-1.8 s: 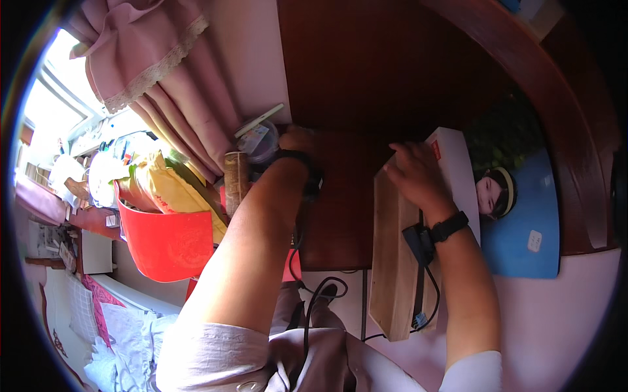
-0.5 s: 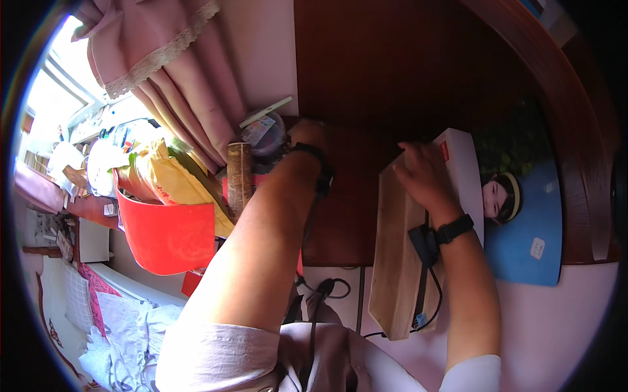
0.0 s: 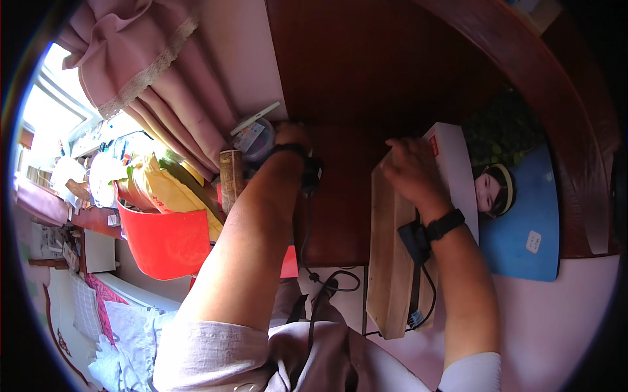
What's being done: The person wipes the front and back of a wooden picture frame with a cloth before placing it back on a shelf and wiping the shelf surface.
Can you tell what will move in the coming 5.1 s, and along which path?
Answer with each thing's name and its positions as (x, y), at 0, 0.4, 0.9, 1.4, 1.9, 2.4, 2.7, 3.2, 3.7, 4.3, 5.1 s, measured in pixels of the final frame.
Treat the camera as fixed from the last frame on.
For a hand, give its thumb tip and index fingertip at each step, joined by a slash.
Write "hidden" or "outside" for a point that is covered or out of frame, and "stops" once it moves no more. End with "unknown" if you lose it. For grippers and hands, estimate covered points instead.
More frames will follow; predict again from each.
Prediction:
cream cloth: hidden (346, 174) (336, 214) stops
wooden picture frame with cartoon: (388, 250) (388, 250) (388, 250) (397, 240) (393, 247) (367, 230) (364, 230) (348, 162) (372, 139) (375, 127) (366, 125)
wooden picture frame with blue clip: (424, 255) (427, 256) (423, 256) (431, 248) (429, 251) (421, 240) (423, 245) (421, 244) (414, 256) (414, 253) (408, 235)
left hand: (300, 137)/(299, 134) (336, 172)/(343, 168) (371, 230)/(380, 212) (405, 288)/(414, 265) (403, 272)/(405, 219) (369, 235)/(361, 215) (373, 223)/(367, 195) (348, 154)/(354, 123) (377, 132)/(390, 109) (354, 121)/(372, 97) (354, 119)/(368, 102)
right hand: (388, 163)/(393, 140) (393, 168)/(401, 146) (391, 159)/(403, 133) (456, 236)/(473, 188) (430, 304)/(456, 285) (413, 294)/(434, 271) (414, 298)/(435, 273) (415, 298)/(438, 273) (405, 322)/(429, 299) (401, 323)/(424, 302) (399, 303)/(424, 281)

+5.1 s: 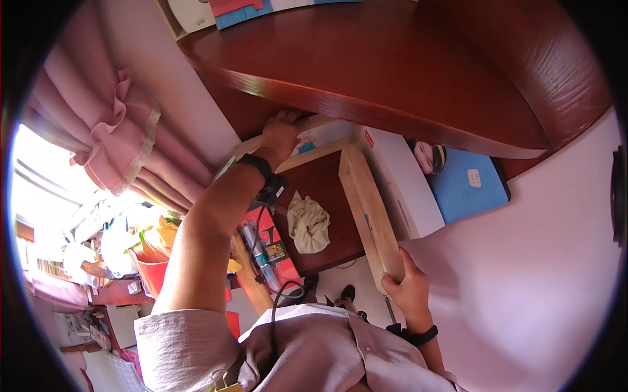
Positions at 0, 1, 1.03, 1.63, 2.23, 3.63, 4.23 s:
wooden picture frame with cartoon: (304, 144) (307, 139) (307, 139) (300, 142) (295, 141) (322, 142) (322, 142)
wooden picture frame with blue clip: (370, 218) (369, 213) (369, 213) (361, 197) (356, 193) (364, 260) (297, 199)
left hand: (295, 142)/(302, 124) (271, 140)/(246, 136) (271, 141)/(244, 137) (260, 141)/(248, 142) (261, 138)/(248, 145) (368, 248)/(380, 221) (281, 201)/(281, 165)
right hand: (389, 276)/(404, 250) (387, 271)/(402, 246) (386, 271)/(401, 246) (374, 247)/(389, 220) (372, 239)/(388, 211) (430, 290)/(424, 252) (455, 235)/(424, 228)

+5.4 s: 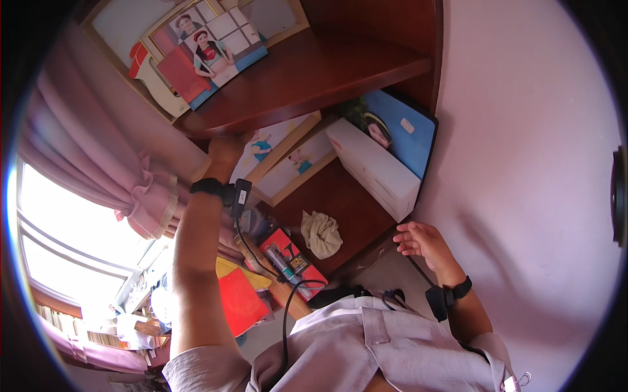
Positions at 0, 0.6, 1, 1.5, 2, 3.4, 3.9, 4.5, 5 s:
wooden picture frame with blue clip: (267, 145) (276, 141) (279, 140) (265, 145) stops
left hand: (255, 132)/(239, 125) (259, 123)/(256, 117) (270, 127)/(260, 119) (251, 178)/(243, 184) (258, 184)/(259, 190) (251, 186)/(251, 189) (247, 189)/(247, 193) (294, 153)/(304, 152) (291, 154)/(302, 155)
right hand: (413, 223)/(401, 231) (422, 228)/(409, 235) (416, 230)/(405, 236) (408, 223)/(400, 229) (401, 208)/(394, 215) (401, 227)/(396, 232) (408, 234)/(401, 239) (421, 240)/(414, 244) (415, 239)/(407, 243)

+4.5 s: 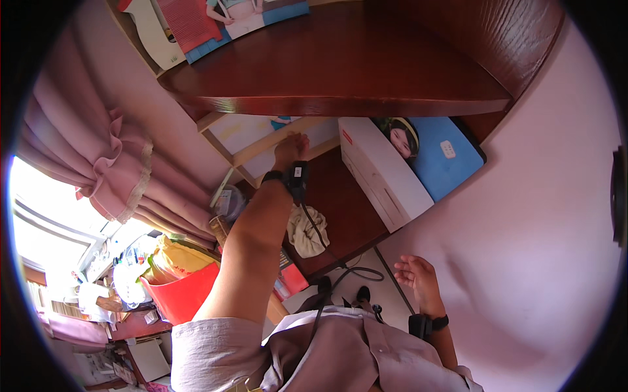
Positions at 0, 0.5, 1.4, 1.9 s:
cream cloth: (308, 230) (308, 230) (344, 265) (343, 277)
left hand: (290, 133)/(301, 134) (287, 133)/(298, 137) (348, 260)/(345, 242) (360, 295)/(349, 262)
right hand: (413, 258)/(403, 259) (407, 256)/(398, 258) (398, 257)/(391, 260) (343, 262)/(334, 258)

